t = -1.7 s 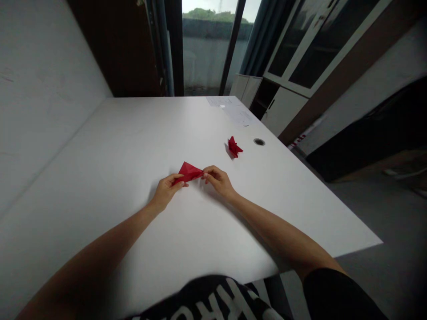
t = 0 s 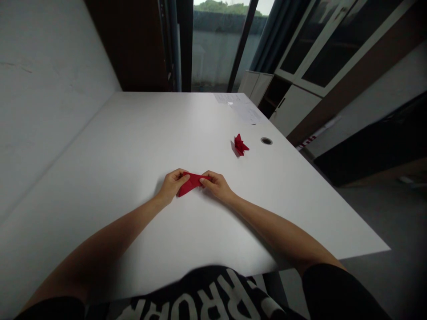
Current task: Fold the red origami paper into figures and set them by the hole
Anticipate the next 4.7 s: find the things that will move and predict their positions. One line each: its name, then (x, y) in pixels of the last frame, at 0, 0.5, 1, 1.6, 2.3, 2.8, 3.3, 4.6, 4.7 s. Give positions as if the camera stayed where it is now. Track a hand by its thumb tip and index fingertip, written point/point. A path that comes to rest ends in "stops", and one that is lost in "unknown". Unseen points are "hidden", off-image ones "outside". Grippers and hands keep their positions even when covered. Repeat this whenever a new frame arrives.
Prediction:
red origami paper: (190, 183) (195, 181) (196, 179) (203, 182) (205, 179) (204, 183) (198, 185) (197, 177) (197, 177)
left hand: (190, 175)/(189, 176) (187, 172)/(187, 179) (188, 173)/(188, 181) (200, 185)/(198, 176) (197, 188)/(193, 192) (198, 188)/(199, 182) (193, 185)/(198, 173) (189, 178)/(190, 169) (189, 177)/(190, 170)
right hand: (202, 179)/(201, 181) (207, 172)/(205, 178) (202, 180)/(199, 183) (202, 183)/(203, 182) (204, 180)/(205, 178) (202, 183)/(203, 181) (204, 185)/(201, 178) (204, 179)/(200, 175) (204, 179)/(200, 176)

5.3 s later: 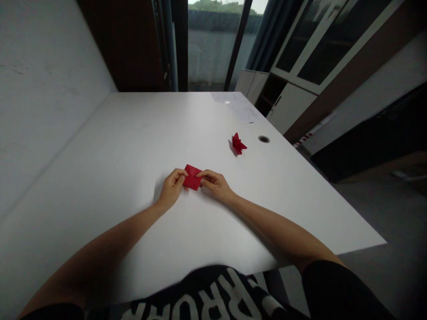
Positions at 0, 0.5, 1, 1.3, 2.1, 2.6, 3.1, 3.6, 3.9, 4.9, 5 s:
red origami paper: (193, 177) (193, 178) (195, 181) (195, 182) (195, 185) (197, 187) (196, 183) (197, 183) (198, 183) (195, 169) (194, 169)
left hand: (185, 176)/(186, 175) (191, 183)/(190, 179) (190, 179)/(190, 171) (191, 180)/(192, 172) (189, 178)/(190, 179) (191, 180)/(191, 183) (190, 179)/(191, 180) (190, 179)/(191, 181) (190, 178)/(191, 179) (189, 177)/(188, 181) (189, 176)/(187, 180)
right hand: (201, 182)/(197, 177) (201, 179)/(198, 176) (201, 178)/(201, 177) (201, 179)/(199, 174) (201, 177)/(201, 180) (203, 175)/(203, 180) (199, 180)/(199, 179) (197, 185)/(198, 185) (197, 186)/(196, 185) (202, 177)/(206, 181) (202, 176)/(204, 180)

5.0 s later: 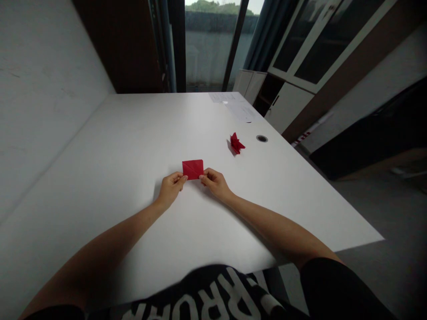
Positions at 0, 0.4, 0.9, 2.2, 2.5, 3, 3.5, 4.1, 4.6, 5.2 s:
red origami paper: (193, 169) (192, 169) (190, 175) (192, 183) (191, 186) (195, 182) (194, 180) (197, 184) (195, 181) (193, 180)
left hand: (187, 176)/(186, 181) (186, 175)/(185, 179) (186, 178)/(186, 174) (191, 180)/(192, 183) (191, 180)/(192, 183) (190, 180)/(190, 185) (189, 177)/(192, 184) (195, 186)/(195, 179) (193, 185)/(193, 178) (191, 181)/(191, 171)

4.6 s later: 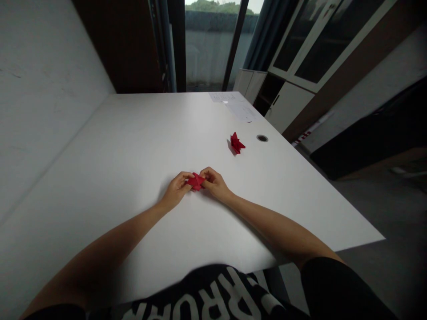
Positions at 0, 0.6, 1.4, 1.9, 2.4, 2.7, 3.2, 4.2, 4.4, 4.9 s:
left hand: (193, 185)/(194, 178) (191, 181)/(191, 171) (193, 183)/(195, 183) (188, 182)/(190, 183) (185, 177)/(186, 177) (188, 179)/(188, 180) (186, 178)/(187, 179) (182, 174)/(183, 172) (190, 180)/(190, 175) (191, 182)/(190, 182)
right hand: (200, 181)/(201, 178) (199, 181)/(200, 179) (197, 185)/(196, 187) (200, 183)/(200, 186) (203, 178)/(203, 178) (201, 180)/(200, 180) (197, 186)/(194, 183) (204, 174)/(205, 175) (202, 178)/(202, 177) (198, 183)/(198, 180)

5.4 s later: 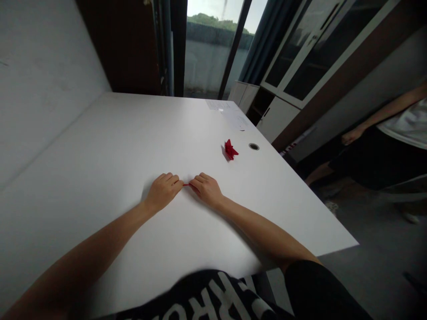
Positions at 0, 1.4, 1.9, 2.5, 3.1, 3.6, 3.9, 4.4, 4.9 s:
left hand: (183, 186)/(181, 188) (180, 187)/(177, 189) (178, 187)/(177, 189) (180, 182)/(179, 183) (177, 179)/(178, 177) (174, 177)/(177, 175) (175, 180)/(180, 178) (180, 176)/(180, 174) (179, 178)/(180, 174)

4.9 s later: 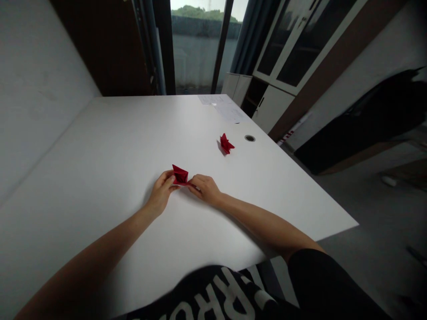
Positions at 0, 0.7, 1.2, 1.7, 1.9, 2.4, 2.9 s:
red origami paper: (181, 177) (178, 180) (178, 180) (180, 177) (197, 160) (225, 144) (223, 145)
left hand: (174, 177)/(176, 173) (175, 178)/(174, 176) (176, 178)/(175, 177) (176, 178)/(176, 176) (173, 176)/(172, 176) (167, 173)/(166, 174) (149, 206)/(147, 189)
right hand: (188, 187)/(188, 187) (186, 189)/(188, 189) (186, 189)/(188, 189) (189, 184)/(191, 185) (204, 167)/(207, 170) (225, 155)/(227, 157) (195, 184)/(193, 170)

